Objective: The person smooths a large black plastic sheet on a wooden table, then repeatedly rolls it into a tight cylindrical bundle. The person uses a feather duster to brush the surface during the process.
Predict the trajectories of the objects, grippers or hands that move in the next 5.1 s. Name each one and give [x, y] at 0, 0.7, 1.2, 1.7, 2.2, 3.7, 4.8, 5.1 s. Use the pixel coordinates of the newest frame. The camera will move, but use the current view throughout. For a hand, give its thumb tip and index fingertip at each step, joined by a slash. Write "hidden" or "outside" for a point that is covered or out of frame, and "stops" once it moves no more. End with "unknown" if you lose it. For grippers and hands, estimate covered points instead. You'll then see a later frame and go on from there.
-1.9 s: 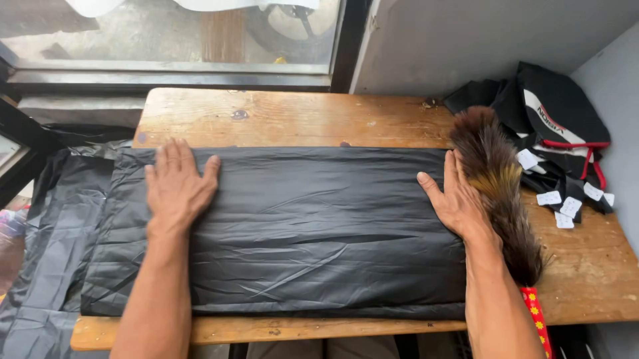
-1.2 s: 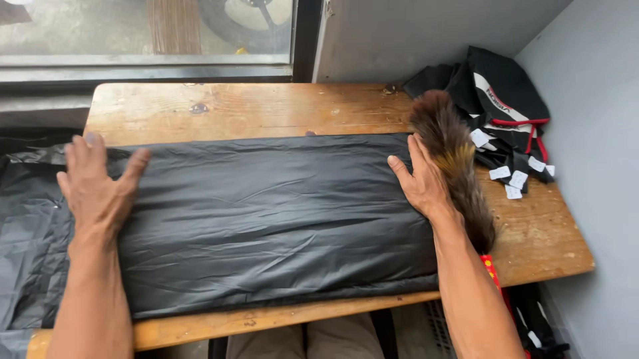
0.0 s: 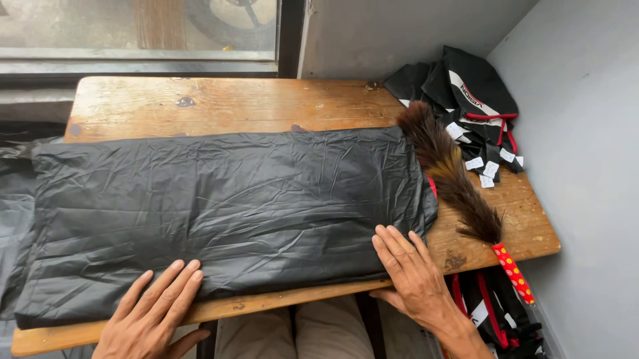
black plastic sheet with red trim: [235, 219] [233, 212] [237, 211] [229, 213] [227, 254] [233, 228] [227, 229] [225, 229]
left hand: [212, 324]/[199, 273] [212, 304]/[206, 259] [148, 285]/[183, 238] [150, 276]/[184, 247] [137, 313]/[126, 326] [123, 225]/[133, 206] [129, 197]/[100, 218] [112, 202]/[95, 213]
right hand: [371, 289]/[376, 239] [369, 249]/[357, 232] [384, 234]/[368, 223] [411, 256]/[376, 228] [444, 282]/[404, 255] [386, 168]/[383, 177] [335, 171]/[338, 168] [333, 176]/[333, 167]

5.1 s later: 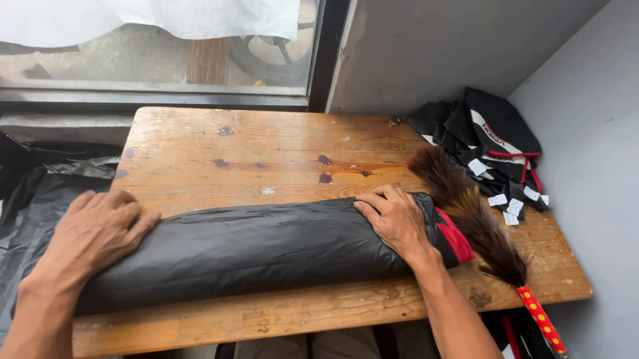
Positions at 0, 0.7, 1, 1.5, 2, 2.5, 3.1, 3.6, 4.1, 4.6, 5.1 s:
left hand: [157, 221]/[140, 229] [247, 206]/[235, 219] [255, 202]/[241, 211] [258, 200]/[242, 209] [179, 192]/[155, 223] [105, 198]/[68, 236] [288, 226]/[280, 200] [280, 241]/[279, 201] [283, 230]/[279, 197] [283, 228]/[279, 196] [287, 219]/[281, 194]
right hand: [359, 206]/[358, 197] [360, 200]/[359, 198] [360, 198]/[363, 198] [327, 202]/[331, 186] [325, 214]/[326, 196] [325, 214]/[326, 196] [324, 213]/[327, 195] [249, 277]/[273, 216] [355, 239]/[368, 194] [373, 226]/[383, 188] [383, 223]/[392, 190]

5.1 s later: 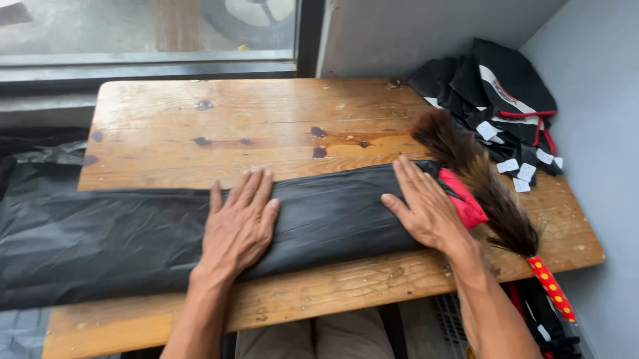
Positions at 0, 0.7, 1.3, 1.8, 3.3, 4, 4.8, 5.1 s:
black plastic sheet with red trim: [235, 234] [234, 229] [244, 226] [257, 226] [265, 227] [254, 228] stops
left hand: [278, 201]/[271, 172] [280, 200]/[275, 169] [281, 200]/[275, 169] [246, 199]/[238, 184] [150, 210]/[146, 175] [300, 231]/[285, 191] [160, 220]/[128, 186] [164, 217]/[123, 171]
right hand: [384, 200]/[394, 164] [314, 222]/[324, 178] [396, 191]/[416, 159] [332, 213]/[340, 174] stops

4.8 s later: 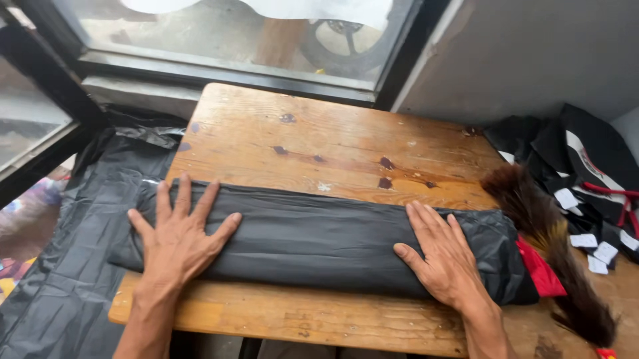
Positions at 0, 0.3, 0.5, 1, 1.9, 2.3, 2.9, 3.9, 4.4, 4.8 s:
black plastic sheet with red trim: [324, 242] [324, 243] [326, 244] [319, 249] [313, 243] [297, 241] [303, 241] [317, 241] [325, 240] [324, 239]
left hand: [238, 217]/[216, 181] [246, 215]/[221, 167] [342, 231]/[334, 168] [352, 247]/[353, 208] [351, 242]/[352, 203] [353, 242]/[351, 204] [349, 241]/[349, 204] [353, 236]/[349, 202] [282, 217]/[279, 190] [220, 209]/[224, 175]
right hand: [398, 247]/[409, 206] [400, 248]/[411, 207] [403, 248]/[413, 207] [356, 261]/[388, 216] [454, 246]/[481, 210] [465, 233]/[489, 207] [365, 262]/[393, 211] [371, 256]/[384, 211] stops

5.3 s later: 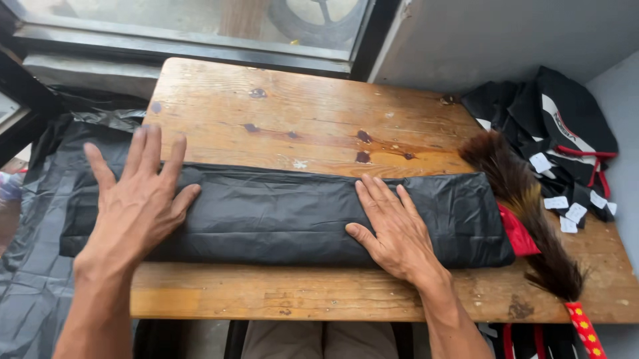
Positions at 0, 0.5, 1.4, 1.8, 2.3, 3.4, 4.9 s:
black plastic sheet with red trim: [290, 217] [284, 223] [289, 222] [290, 224] [300, 227] [292, 220] [296, 223]
left hand: [194, 189]/[180, 139] [343, 222]/[338, 187] [344, 220]/[339, 188] [345, 222]/[341, 187] [327, 232]/[330, 195] [207, 209]/[189, 164] [342, 210]/[336, 181]
right hand: [349, 226]/[358, 183] [348, 230]/[360, 186] [437, 214]/[462, 182] [437, 214]/[473, 179] [349, 241]/[359, 194] [348, 239]/[358, 192] [403, 220]/[426, 179]

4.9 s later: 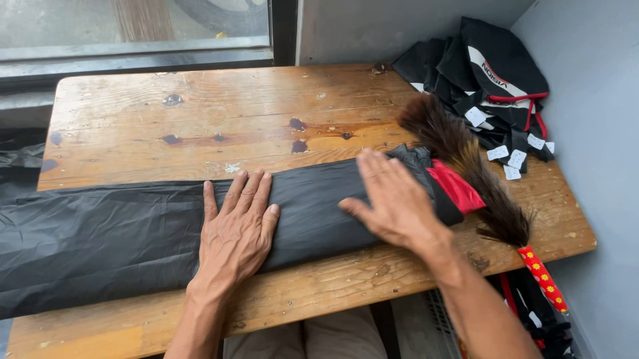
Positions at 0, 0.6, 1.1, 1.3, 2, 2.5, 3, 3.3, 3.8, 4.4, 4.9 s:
black plastic sheet with red trim: [230, 231] [215, 232] [230, 229] [231, 228] [197, 236] [211, 237] stops
feather duster with red dotted handle: [481, 193] [481, 193] [481, 193] [481, 193] [481, 193] [477, 184] [316, 211] [330, 206] [321, 221] [413, 185] [430, 200]
left hand: [276, 208]/[267, 177] [277, 210]/[268, 176] [199, 222]/[195, 187] [83, 238]/[77, 199] [272, 222]/[273, 186] [275, 224]/[273, 187] [294, 245]/[270, 185] stops
right hand: [340, 205]/[360, 157] [364, 186]/[389, 141] [280, 229]/[293, 177] [282, 227]/[295, 175] [298, 232]/[300, 182] [506, 241]/[504, 204] [360, 290]/[347, 245] [377, 266]/[354, 221] [376, 289]/[353, 244] [441, 266]/[436, 223] [469, 252]/[453, 212]

